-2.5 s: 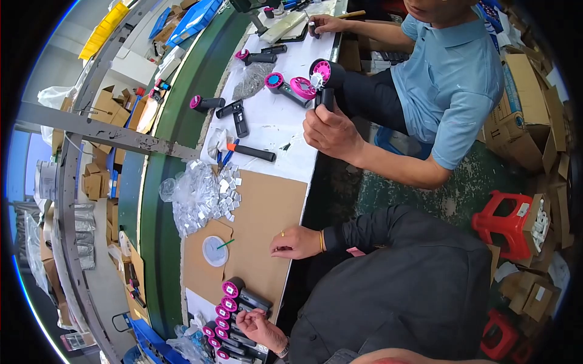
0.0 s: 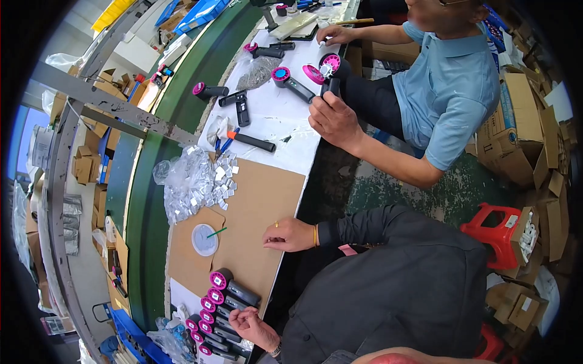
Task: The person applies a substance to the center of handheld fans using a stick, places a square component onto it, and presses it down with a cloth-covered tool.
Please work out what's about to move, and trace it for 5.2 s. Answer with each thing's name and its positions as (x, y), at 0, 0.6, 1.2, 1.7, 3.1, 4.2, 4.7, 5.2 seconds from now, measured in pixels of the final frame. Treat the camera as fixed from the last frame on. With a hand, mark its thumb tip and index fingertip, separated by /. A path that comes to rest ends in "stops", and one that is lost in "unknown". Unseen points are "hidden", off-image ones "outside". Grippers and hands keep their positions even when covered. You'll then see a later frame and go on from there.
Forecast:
black handheld fan with pink head: (233, 288) (233, 288) (233, 288) (234, 285) hidden (253, 232) stops
black handheld fan with pink head: (229, 302) (229, 302) (232, 302) (232, 300) (253, 219) (261, 208) (262, 204) (263, 199)
left hand: (249, 309)/(237, 309) (248, 314)/(241, 315) (246, 305)/(236, 307) (245, 294)/(225, 301) (266, 215)/(235, 214) (274, 206)/(243, 205) (276, 217)/(241, 209) (263, 224)/(235, 219)
right hand: (267, 247)/(268, 242) (273, 233)/(270, 230) (250, 290)/(242, 271) (251, 287)/(240, 265) (269, 195)/(274, 192) (268, 199)/(270, 198) (264, 205)/(268, 185) (265, 202)/(268, 181)

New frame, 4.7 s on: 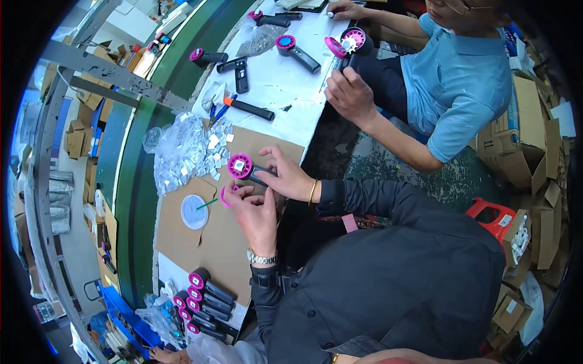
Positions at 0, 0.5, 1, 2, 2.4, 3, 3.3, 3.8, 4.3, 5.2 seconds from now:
black handheld fan with pink head: (210, 287) (210, 287) (210, 287) (210, 287) (216, 279) (219, 277) (219, 276) (221, 274) (222, 270) (231, 253)
black handheld fan with pink head: (208, 299) (208, 299) (208, 299) (208, 299) (208, 299) (207, 298) (208, 297) (209, 297) (210, 296) (216, 281)
left hand: (270, 189)/(234, 178) (256, 195)/(226, 189) (228, 234)/(205, 233) (230, 288)/(214, 294) (236, 279)/(216, 288) (225, 293)/(208, 306) (226, 290)/(206, 303) (227, 290)/(207, 302) (227, 291)/(206, 305) (238, 277)/(214, 288)
right hand: (258, 175)/(263, 154) (259, 172)/(263, 150) (260, 174)/(261, 153) (270, 196)/(264, 185) (247, 249)/(237, 241) (238, 283)/(216, 259) (235, 285)/(211, 257) (237, 281)/(210, 251) (239, 278)/(214, 249) (247, 263)/(230, 235)

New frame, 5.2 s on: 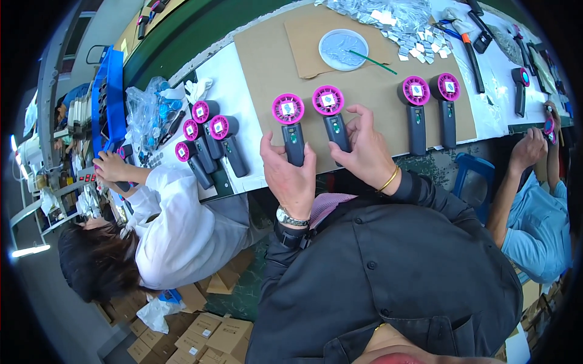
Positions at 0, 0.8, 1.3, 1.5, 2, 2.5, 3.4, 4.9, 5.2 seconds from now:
black handheld fan with pink head: (228, 144) (237, 141) (247, 143) (251, 144) stops
left hand: (308, 147)/(269, 132) (249, 148)/(228, 150) (261, 154)/(244, 165) (265, 154)/(248, 167) (269, 152)/(252, 166) (237, 143)/(220, 146) (225, 153)/(204, 159) (264, 148)/(272, 160) (260, 151)/(269, 156)

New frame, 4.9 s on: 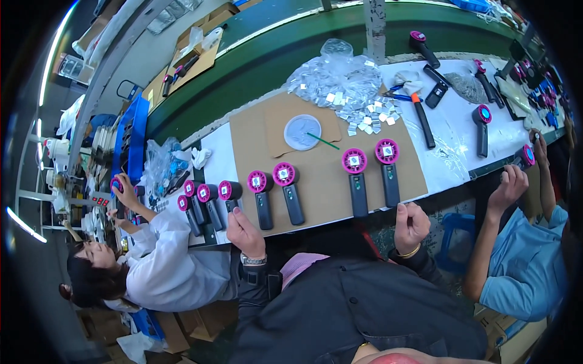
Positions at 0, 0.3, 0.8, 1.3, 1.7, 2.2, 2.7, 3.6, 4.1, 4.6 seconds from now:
black handheld fan with pink head: (195, 201) (195, 201) (195, 201) (195, 201) (195, 201) (193, 202) (190, 210) (199, 213) stops
left hand: (236, 210)/(243, 221) (234, 212)/(242, 217) (228, 213)/(230, 213) (217, 207)/(204, 209) (228, 207)/(208, 205) (206, 205)/(194, 204) (210, 214)/(194, 212) (217, 217)/(203, 215) (201, 219)/(179, 216) (203, 221)/(174, 217)
right hand: (397, 203)/(403, 218) (395, 204)/(400, 212) (390, 199)/(393, 197) (378, 203)/(383, 206) (358, 205)/(362, 210) (336, 205)/(339, 207) (327, 201)/(331, 206) stops

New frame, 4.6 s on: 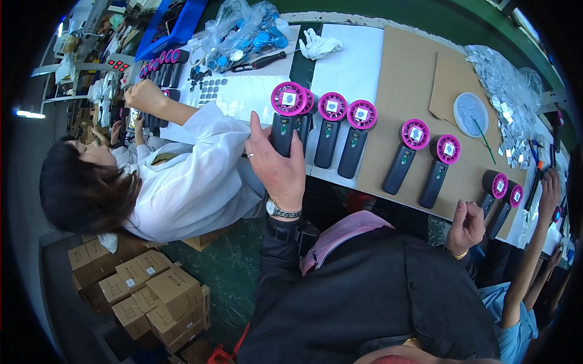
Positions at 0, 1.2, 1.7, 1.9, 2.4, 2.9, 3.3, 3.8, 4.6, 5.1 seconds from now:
black handheld fan with pink head: (507, 208) (507, 208) (504, 205) (503, 206) (503, 206) (499, 203) (497, 202) stops
black handheld fan with pink head: (406, 154) (406, 154) (406, 154) (406, 154) (406, 154) (406, 154) (406, 154) (406, 154) (406, 154) (383, 145)
black handheld fan with pink head: (283, 123) (204, 110) stops
left hand: (294, 135)/(253, 113) (408, 175)/(409, 146) (459, 227)/(490, 210) (459, 227)/(490, 210) (460, 227)/(491, 206) (459, 226)/(491, 203) unknown

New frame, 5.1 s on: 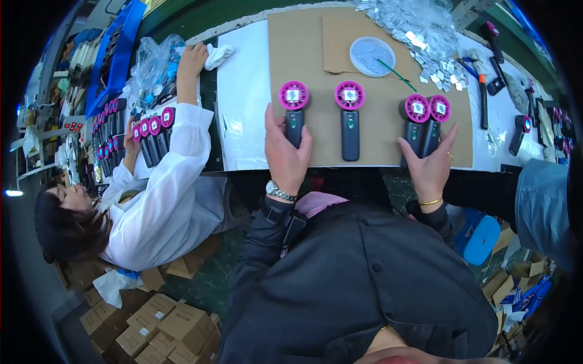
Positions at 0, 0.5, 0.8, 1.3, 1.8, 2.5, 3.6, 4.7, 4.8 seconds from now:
black handheld fan with pink head: (414, 128) (414, 128) (414, 128) (414, 128) (414, 128) (412, 132) (276, 112) (267, 112) (268, 112)
black handheld fan with pink head: (434, 128) (433, 128) (434, 129) (437, 131) (431, 128) (432, 131) (305, 108) (295, 112) (296, 112)
black handheld fan with pink head: (350, 118) (350, 118) (350, 118) (299, 111) (248, 116) stops
black handheld fan with pink head: (294, 118) (218, 120) (223, 119) stops
left hand: (306, 128)/(269, 105) (234, 125)/(201, 118) (345, 130)/(306, 97) (309, 122)/(267, 98) (278, 118)/(237, 100) (409, 147)/(387, 105) (286, 127)/(256, 108) (282, 134)/(247, 106) (281, 132)/(249, 106)
right hand: (405, 139)/(459, 123) (425, 141)/(461, 128) (430, 143)/(461, 129) (426, 140)/(460, 125) (421, 138)/(460, 123) (418, 141)/(459, 127) (300, 124)/(324, 81) (296, 135)/(316, 89) (299, 133)/(316, 92)

